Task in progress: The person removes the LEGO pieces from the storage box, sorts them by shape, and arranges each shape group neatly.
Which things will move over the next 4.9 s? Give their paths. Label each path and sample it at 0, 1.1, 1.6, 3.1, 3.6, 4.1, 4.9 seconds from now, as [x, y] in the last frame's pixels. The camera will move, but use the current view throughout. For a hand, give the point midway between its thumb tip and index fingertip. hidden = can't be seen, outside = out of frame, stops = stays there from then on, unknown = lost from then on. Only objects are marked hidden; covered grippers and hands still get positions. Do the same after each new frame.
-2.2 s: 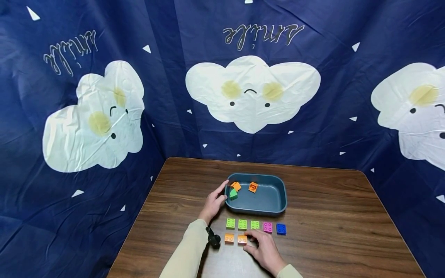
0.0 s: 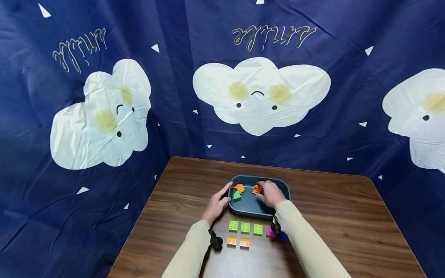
orange LEGO brick: [257, 189] [256, 194] [257, 197] [264, 197] [265, 206] [262, 226] [259, 245]
right hand: [251, 190] [249, 196] [249, 197] [255, 199] [257, 209] [254, 228] [252, 247]

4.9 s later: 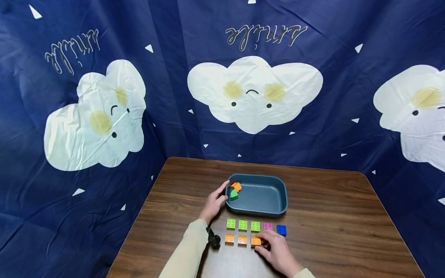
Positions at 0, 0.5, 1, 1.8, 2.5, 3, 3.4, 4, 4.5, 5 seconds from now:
right hand: [250, 244] [250, 245] [250, 245] [250, 245] [250, 245] [251, 246] [256, 240] [255, 210] [243, 196] [233, 194]

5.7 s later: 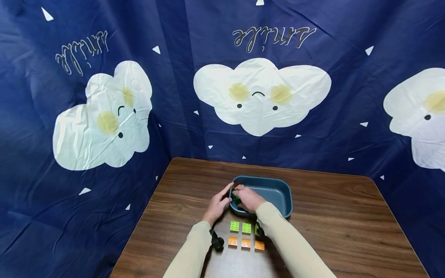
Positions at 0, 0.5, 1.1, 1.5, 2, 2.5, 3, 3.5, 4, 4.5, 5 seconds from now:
dark green LEGO brick: [236, 199] [237, 200] [244, 199] [247, 197] [258, 197] [268, 203] [274, 217] [276, 231] [275, 242] [274, 247] [273, 248]
right hand: [229, 201] [232, 205] [238, 203] [240, 198] [251, 198] [260, 205] [266, 219] [270, 234] [269, 244] [267, 250] [267, 251]

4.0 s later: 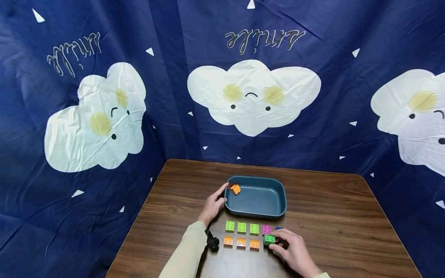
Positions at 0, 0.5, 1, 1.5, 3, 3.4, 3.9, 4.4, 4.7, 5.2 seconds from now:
right hand: [264, 242] [262, 248] [262, 249] [262, 249] [262, 249] [261, 249] [265, 248] [276, 221] [267, 204] [248, 191]

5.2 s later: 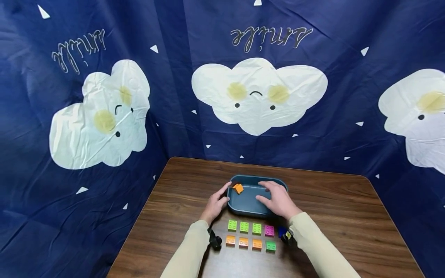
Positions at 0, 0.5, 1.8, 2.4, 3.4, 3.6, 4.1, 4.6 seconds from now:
orange LEGO brick: [238, 188] [238, 188] [239, 197] [243, 197] [247, 197] [249, 197] [252, 195] [265, 197]
right hand: [252, 191] [238, 187] [233, 200] [236, 202] [237, 199] [239, 197] [244, 196] [256, 197]

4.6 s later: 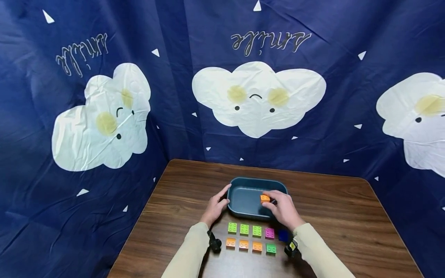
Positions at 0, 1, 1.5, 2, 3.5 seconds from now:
orange LEGO brick: [265, 199] [287, 230] [287, 246] [285, 251] [285, 251]
right hand: [256, 200] [281, 233] [281, 248] [278, 253] [279, 254]

